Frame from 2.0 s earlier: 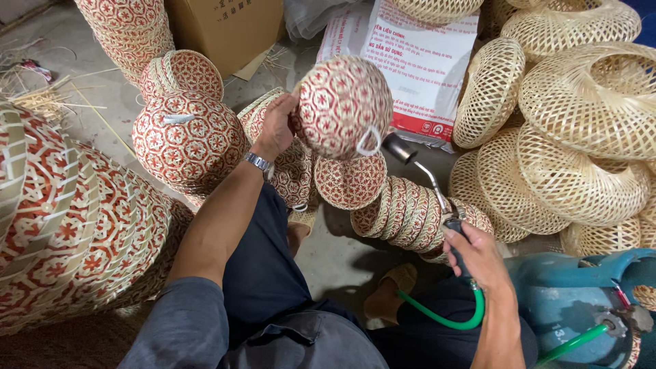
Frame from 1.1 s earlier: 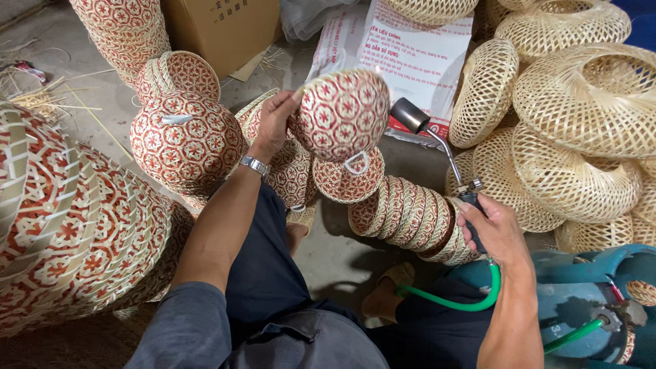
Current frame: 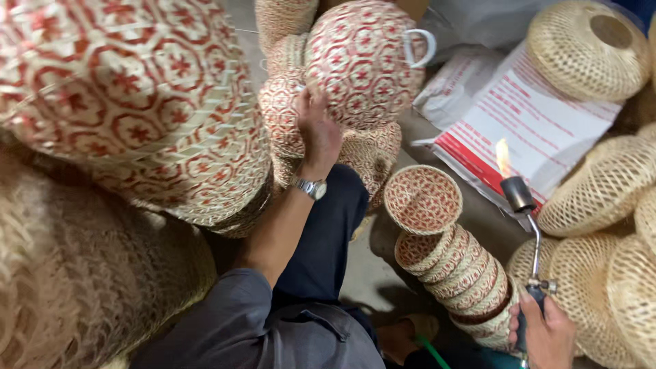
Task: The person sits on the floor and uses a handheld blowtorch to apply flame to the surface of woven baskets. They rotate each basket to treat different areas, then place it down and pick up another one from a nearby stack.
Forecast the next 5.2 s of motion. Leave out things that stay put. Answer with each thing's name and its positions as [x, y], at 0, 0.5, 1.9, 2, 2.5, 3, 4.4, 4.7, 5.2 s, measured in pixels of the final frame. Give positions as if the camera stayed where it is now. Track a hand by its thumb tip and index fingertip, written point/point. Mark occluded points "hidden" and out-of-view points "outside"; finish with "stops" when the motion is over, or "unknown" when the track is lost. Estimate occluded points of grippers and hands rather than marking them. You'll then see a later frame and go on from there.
gas blowtorch with green hose: [534, 281] [513, 271] [534, 280] [537, 281] [518, 282] [526, 273] [520, 244] [539, 240] [545, 248]
red-patterned woven basket: [364, 64] [302, 104] [301, 98] stops
red-patterned woven basket: [422, 199] [422, 199] [422, 199] [422, 199] [421, 187] [461, 157] [470, 165] [484, 197] [467, 243]
left hand: [320, 92]/[320, 83] [280, 127]/[265, 136] [421, 143]/[413, 114] [435, 179]/[424, 163] [401, 206]/[399, 200] [411, 164]/[410, 157] [428, 189]/[425, 168] [444, 227]/[443, 212] [454, 198]/[460, 179]
right hand: [524, 295]/[517, 304] [504, 288]/[497, 291] [521, 292]/[516, 297] [522, 291]/[517, 297] [502, 296]/[499, 301] [507, 283]/[505, 292] [495, 248]/[495, 258] [504, 233]/[515, 247] [511, 258]/[526, 269]

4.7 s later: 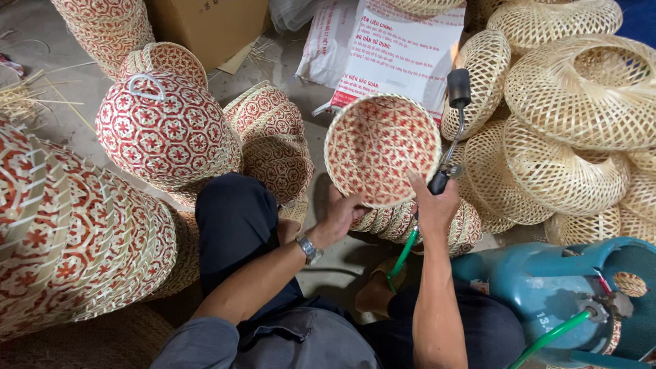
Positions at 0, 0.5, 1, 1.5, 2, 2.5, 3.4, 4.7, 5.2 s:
gas blowtorch with green hose: [444, 168] [452, 172] [413, 206] [402, 202] [416, 200] [422, 210] [431, 209] [462, 205] [475, 217]
red-patterned woven basket: [382, 150] [385, 200] [373, 149] [365, 124] [348, 112] [355, 124] [341, 116] [364, 179] [349, 154]
left hand: [364, 191]/[361, 176] [361, 161]/[362, 139] [337, 151]/[338, 145] [328, 144]/[320, 120] [318, 139]/[303, 118] [315, 133]/[300, 117] [305, 111]/[300, 105] [338, 190]/[338, 158] [345, 154]/[341, 142]
right hand: [414, 174]/[429, 182] [428, 194]/[444, 198] [410, 224]/[415, 226] [401, 220]/[409, 219] [405, 219]/[416, 221] [416, 229]/[422, 232] [424, 229]/[429, 234] [454, 222]/[456, 230] [467, 237]/[464, 241]

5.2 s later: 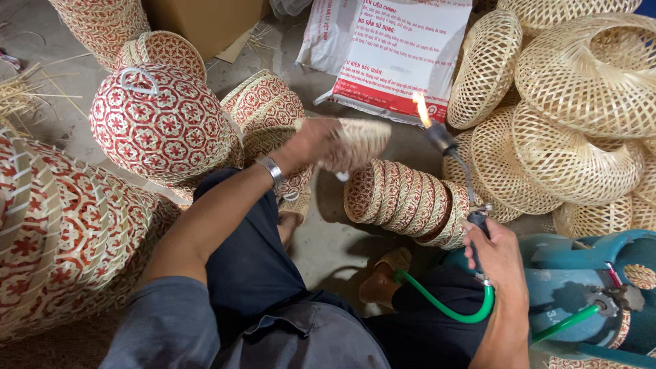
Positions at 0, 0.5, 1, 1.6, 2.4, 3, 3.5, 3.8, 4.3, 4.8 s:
gas blowtorch with green hose: [475, 207] [451, 198] [457, 200] [428, 205] [447, 192] [413, 199] [455, 197] [436, 198] [432, 199] [437, 201]
red-patterned woven basket: [346, 144] [341, 106] [331, 94] [327, 80] [329, 89] [327, 90] [245, 43] [129, 106] [116, 117] [145, 108]
left hand: [342, 144]/[338, 132] [300, 89]/[299, 98] [270, 73]/[288, 68] [279, 79]/[293, 76] [296, 84]/[301, 94] [292, 91]/[305, 76] [212, 84]/[223, 81] [136, 142]/[146, 138] [197, 135]/[127, 133] [147, 50]/[80, 39]
right hand: [466, 226]/[463, 231] [447, 218]/[444, 223] [458, 222]/[451, 223] [427, 226]/[424, 231] [443, 211]/[440, 218] [418, 219]/[414, 222] [451, 214]/[449, 220] [436, 216]/[433, 218] [431, 219]/[428, 219] [434, 221]/[432, 224]

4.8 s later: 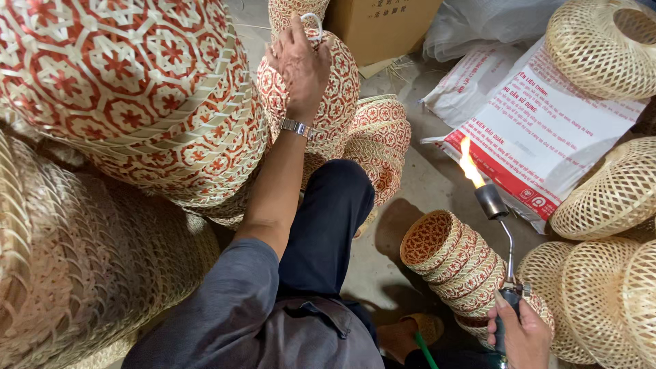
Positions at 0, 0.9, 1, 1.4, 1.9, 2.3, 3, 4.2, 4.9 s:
gas blowtorch with green hose: [509, 282] [573, 310] [565, 311] [549, 298] [530, 297] [543, 293] [489, 267] [532, 285] [524, 284]
red-patterned woven basket: [310, 82] [323, 84] stops
red-patterned woven basket: [427, 240] [434, 241] [427, 240] [408, 238] [401, 217] [448, 193] [425, 240] [430, 142] [444, 127]
red-patterned woven basket: hidden hidden hidden hidden hidden hidden [538, 260] [549, 231] [549, 231]
left hand: [328, 40]/[288, 13] [450, 254]/[449, 234] [447, 252]/[436, 230] [434, 252]/[425, 247] [428, 242]/[428, 221] [461, 206]/[456, 194] [449, 246]/[439, 256] [412, 88]/[404, 101] [409, 85]/[423, 92]
right hand: [498, 299]/[493, 301] [549, 321]/[547, 318] [543, 321]/[540, 320] [526, 307]/[522, 308] [512, 308]/[507, 309] [516, 294]/[516, 305] [456, 259]/[478, 277] [516, 303]/[514, 306] [510, 300]/[508, 299]

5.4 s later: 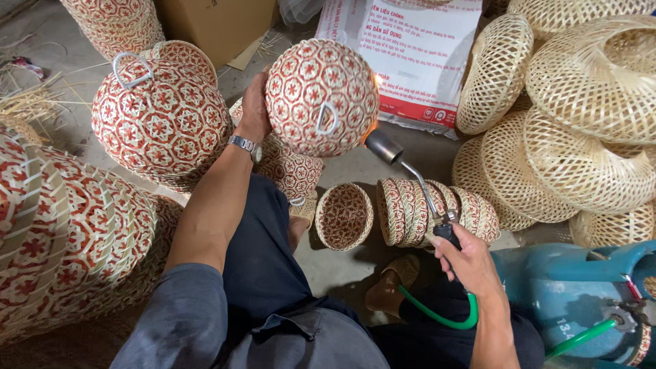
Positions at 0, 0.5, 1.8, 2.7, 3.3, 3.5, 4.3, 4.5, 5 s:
gas blowtorch with green hose: [438, 218] [426, 215] [432, 207] [455, 178] [413, 198] [418, 207] [452, 198] [455, 188] [418, 143]
red-patterned woven basket: [321, 97] [324, 94] [337, 102] [343, 113] [328, 104] [323, 100] [328, 100] [334, 91] [350, 110]
left hand: [264, 72]/[280, 66] [267, 81]/[286, 79] [314, 91]/[309, 112] [322, 102]/[317, 119] [301, 90]/[310, 87] [284, 83]/[295, 79] [341, 140]/[343, 131] [334, 145]/[337, 143] [344, 163]/[340, 164]
right hand: [434, 238]/[434, 240] [419, 234]/[420, 238] [431, 227]/[431, 230] [449, 195]/[452, 207] [414, 219]/[413, 219] [418, 226]/[420, 231] [449, 215]/[447, 220] [448, 205]/[449, 213] [412, 165]/[417, 167]

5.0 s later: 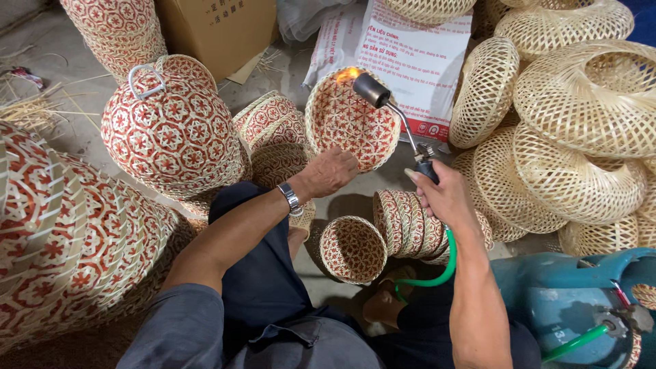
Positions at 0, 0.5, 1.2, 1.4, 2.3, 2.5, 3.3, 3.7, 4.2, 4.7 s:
gas blowtorch with green hose: [419, 155] [459, 158] [455, 170] [454, 166] [491, 193] [471, 183] [480, 179] [474, 182] [427, 207] [413, 199]
red-patterned woven basket: [353, 121] [354, 125] [354, 115] [371, 130] [349, 106] [358, 109] [400, 190] [395, 204] [381, 166] [372, 149]
left hand: [346, 172]/[342, 174] [336, 181]/[330, 179] [357, 178]/[353, 173] [364, 192]/[365, 182] [332, 173]/[331, 168] [363, 175]/[361, 170] [374, 158]/[354, 121] [363, 170]/[364, 170] [342, 162]/[344, 162] [337, 158]/[336, 155]
right hand: [413, 176]/[418, 178] [448, 175]/[455, 185] [431, 181]/[438, 189] [438, 176]/[438, 188] [480, 210]/[480, 223] [450, 194]/[454, 204] [449, 193]/[465, 198] [450, 197]/[461, 204] [419, 225]/[428, 228] [407, 216]/[416, 215]

